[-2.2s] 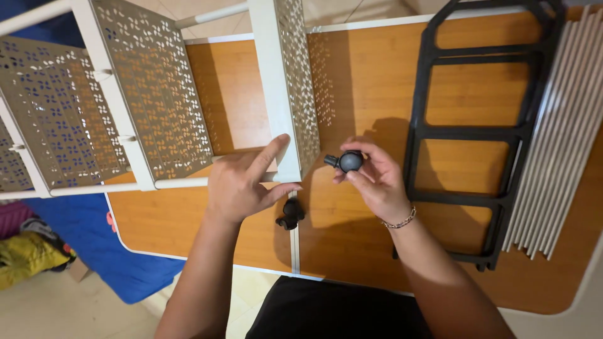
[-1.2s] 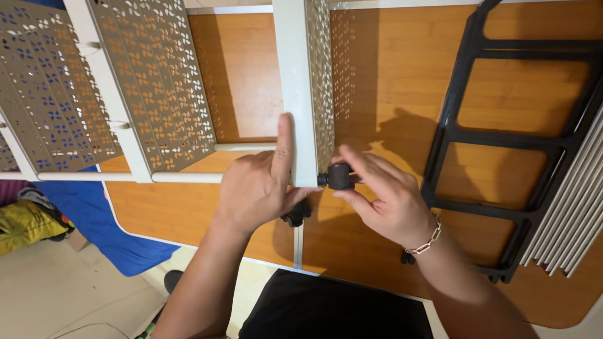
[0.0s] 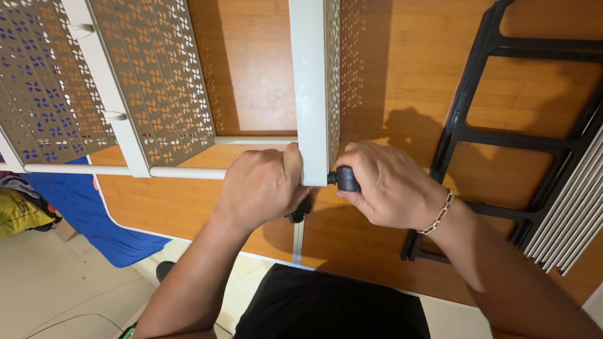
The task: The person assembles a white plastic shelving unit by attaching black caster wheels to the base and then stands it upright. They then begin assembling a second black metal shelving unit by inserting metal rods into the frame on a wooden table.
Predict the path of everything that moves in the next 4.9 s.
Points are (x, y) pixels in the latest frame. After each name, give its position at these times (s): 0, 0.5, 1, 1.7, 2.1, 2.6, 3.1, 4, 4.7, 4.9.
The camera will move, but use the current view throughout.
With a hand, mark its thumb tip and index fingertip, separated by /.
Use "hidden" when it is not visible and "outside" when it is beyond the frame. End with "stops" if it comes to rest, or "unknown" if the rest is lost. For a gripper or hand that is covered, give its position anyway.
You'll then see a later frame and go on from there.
white plastic shelving unit: (118, 85) (115, 89) (106, 96) (107, 101) (106, 97) (114, 95) (110, 83) outside outside outside
black caster wheel: (346, 178) (341, 180) (328, 182) (329, 178) (328, 199) (333, 180) (333, 218) (338, 48) outside outside
left hand: (310, 181)/(290, 155) (306, 182)/(288, 154) (303, 178)/(283, 163) (300, 179)/(285, 152) (300, 178)/(281, 161) (309, 176)/(286, 153) (298, 211)/(273, 199) (264, 47)/(244, 66) outside outside
right hand: (339, 191)/(345, 165) (338, 194)/(346, 169) (328, 189)/(339, 166) (322, 184)/(337, 162) (329, 207)/(330, 162) (334, 167)/(334, 148) (319, 209)/(336, 153) (315, 194)/(328, 143) (297, 181)/(308, 132) (299, 179)/(313, 134)

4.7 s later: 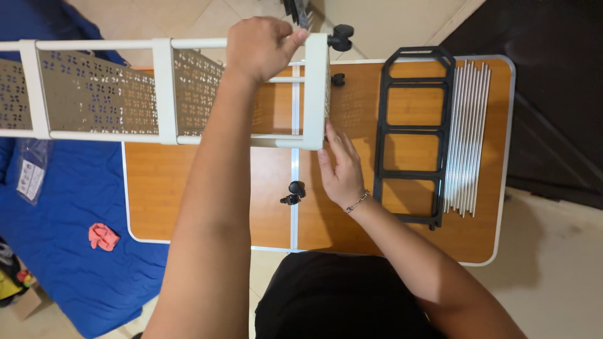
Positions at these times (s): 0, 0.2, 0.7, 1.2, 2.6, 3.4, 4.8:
white plastic shelving unit: (160, 94) (153, 96) (159, 80) (178, 81) (190, 80) (184, 72) (184, 110)
black caster wheel: (341, 38) (341, 35) (382, 14) (405, 13) (377, 17) stops
black caster wheel: (297, 188) (297, 188) (297, 188) (328, 184) (362, 143) (368, 118) (368, 118)
black caster wheel: (291, 200) (291, 200) (291, 200) (291, 200) (291, 200) (291, 200) (310, 200)
left hand: (305, 34)/(288, 42) (290, 42)/(279, 13) (276, 134)/(265, 101) (300, 143)/(286, 110) (336, 156)/(309, 146) (331, 152)/(320, 120) (253, 151)/(243, 135)
right hand: (321, 147)/(327, 119) (321, 149)/(329, 121) (328, 192)/(326, 172) (323, 186)/(324, 175) (345, 158)/(348, 134) (349, 161)/(382, 133) (313, 207)/(310, 195)

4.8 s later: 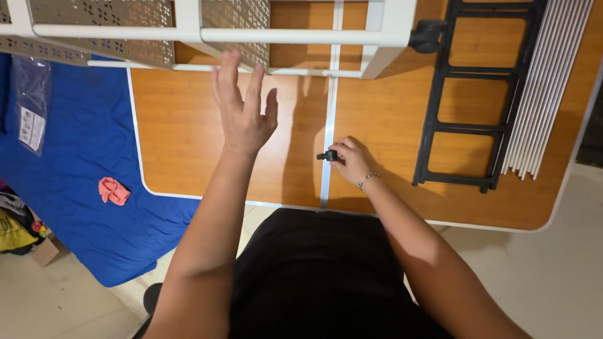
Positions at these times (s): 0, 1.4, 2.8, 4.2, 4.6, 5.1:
white plastic shelving unit: (188, 33) outside (192, 13) (208, 39) (242, 23) (233, 21)
black caster wheel: (427, 36) (427, 36) (427, 36) (424, 98) (424, 109) (451, 108)
black caster wheel: (330, 155) (361, 118) hidden (384, 120) stops
left hand: (270, 92)/(260, 69) (319, 89)/(304, 45) (301, 75)/(300, 67) (297, 129)/(283, 122) (352, 141)/(338, 107) (361, 140)/(353, 126)
right hand: (331, 164)/(328, 151) (357, 130)/(363, 115) (367, 82)/(365, 80) (408, 102)/(407, 79) (391, 122)/(400, 106) (394, 133)/(398, 111)

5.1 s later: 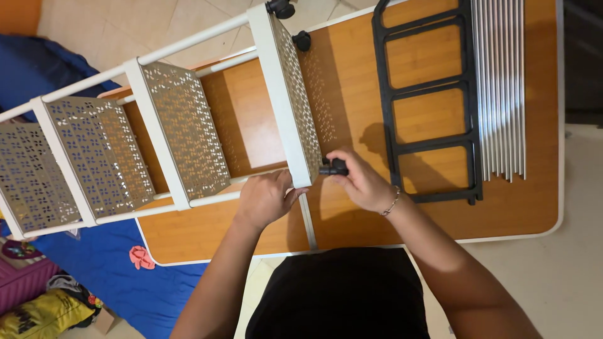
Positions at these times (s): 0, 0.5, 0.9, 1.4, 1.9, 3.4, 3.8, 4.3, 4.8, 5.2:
white plastic shelving unit: (151, 137) (150, 141) (151, 141) (155, 136) (157, 132) (170, 155) (148, 145) (86, 144) (7, 189) outside
black caster wheel: (281, 8) (281, 8) (281, 8) hidden hidden (254, 74) (258, 67) (239, 153) (222, 235) (206, 246)
black caster wheel: (337, 168) (321, 178) (315, 181) (310, 184) (308, 181) hidden hidden (209, 290) outside outside
black caster wheel: (330, 161) (330, 161) (330, 161) (330, 161) (330, 161) (317, 185) (317, 184) hidden hidden hidden
left hand: (305, 190)/(294, 180) (308, 193)/(288, 187) (310, 194)/(290, 192) (302, 198)/(288, 194) (302, 199)/(288, 197) (134, 184)/(141, 185) (132, 188)/(127, 185) outside outside outside
right hand: (334, 176)/(331, 156) (321, 187)/(316, 171) (322, 190)/(317, 173) (322, 194)/(318, 175) (321, 192)/(321, 175) (327, 170)/(327, 142) (326, 162)/(344, 136) (292, 166)/(293, 152) (274, 177)/(282, 168) (187, 195)/(190, 123)

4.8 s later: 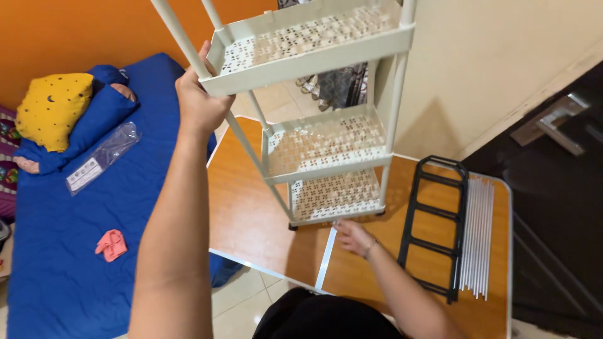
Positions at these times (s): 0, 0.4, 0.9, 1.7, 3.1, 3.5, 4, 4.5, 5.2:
white plastic shelving unit: (316, 108) (329, 108) (299, 89) (275, 72) (288, 71) (270, 69) (270, 73) (259, 74) (293, 105)
black caster wheel: (381, 212) (355, 216) (338, 163) hidden hidden hidden hidden hidden hidden
black caster wheel: (293, 226) (274, 205) (276, 198) (295, 191) hidden hidden (334, 135) (331, 132) (339, 123)
black caster wheel: hidden hidden hidden hidden (321, 165) (318, 171) (313, 178) (317, 175) (322, 164)
left hand: (235, 81)/(220, 80) (249, 73)/(230, 67) (251, 109)/(232, 91) (297, 95)/(263, 81) (314, 110)/(289, 91) (323, 77)/(298, 59) (339, 82)/(311, 67) (338, 66)/(310, 52) (333, 200)/(319, 179)
right hand: (344, 219)/(341, 219) (378, 176)/(419, 143) (361, 89)/(384, 73) (287, 62)/(321, 21) (359, 20)/(362, 10) (382, 98)/(388, 84) (403, 316)/(410, 305) (402, 333)/(403, 320) outside

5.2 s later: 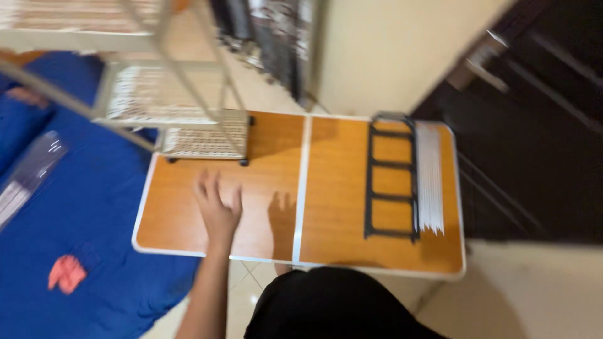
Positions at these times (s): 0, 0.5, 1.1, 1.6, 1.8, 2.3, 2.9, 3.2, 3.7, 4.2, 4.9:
black ladder-shaped side frame: (392, 165) (392, 165) (392, 165) (392, 165) (396, 178) (394, 178) (380, 165) (354, 161) (314, 155) (298, 159) (296, 173)
left hand: (240, 190)/(219, 174) (260, 287)/(255, 279) (279, 261)/(278, 257) (352, 236)/(345, 231) (373, 233)/(364, 230) (371, 229)/(368, 229) (356, 224)/(352, 225) (327, 223)/(321, 219) (316, 214)/(316, 211) (290, 211)/(294, 210) (261, 215)/(262, 213)
right hand: (384, 297)/(383, 292) (378, 322)/(378, 318) (369, 297)/(373, 297) (413, 251)/(421, 248) (413, 245)/(420, 247) (412, 246)/(417, 246) (399, 239)/(402, 231) (372, 235)/(371, 228) (320, 230)/(325, 227) (320, 241)/(324, 233) (367, 255)/(373, 245)

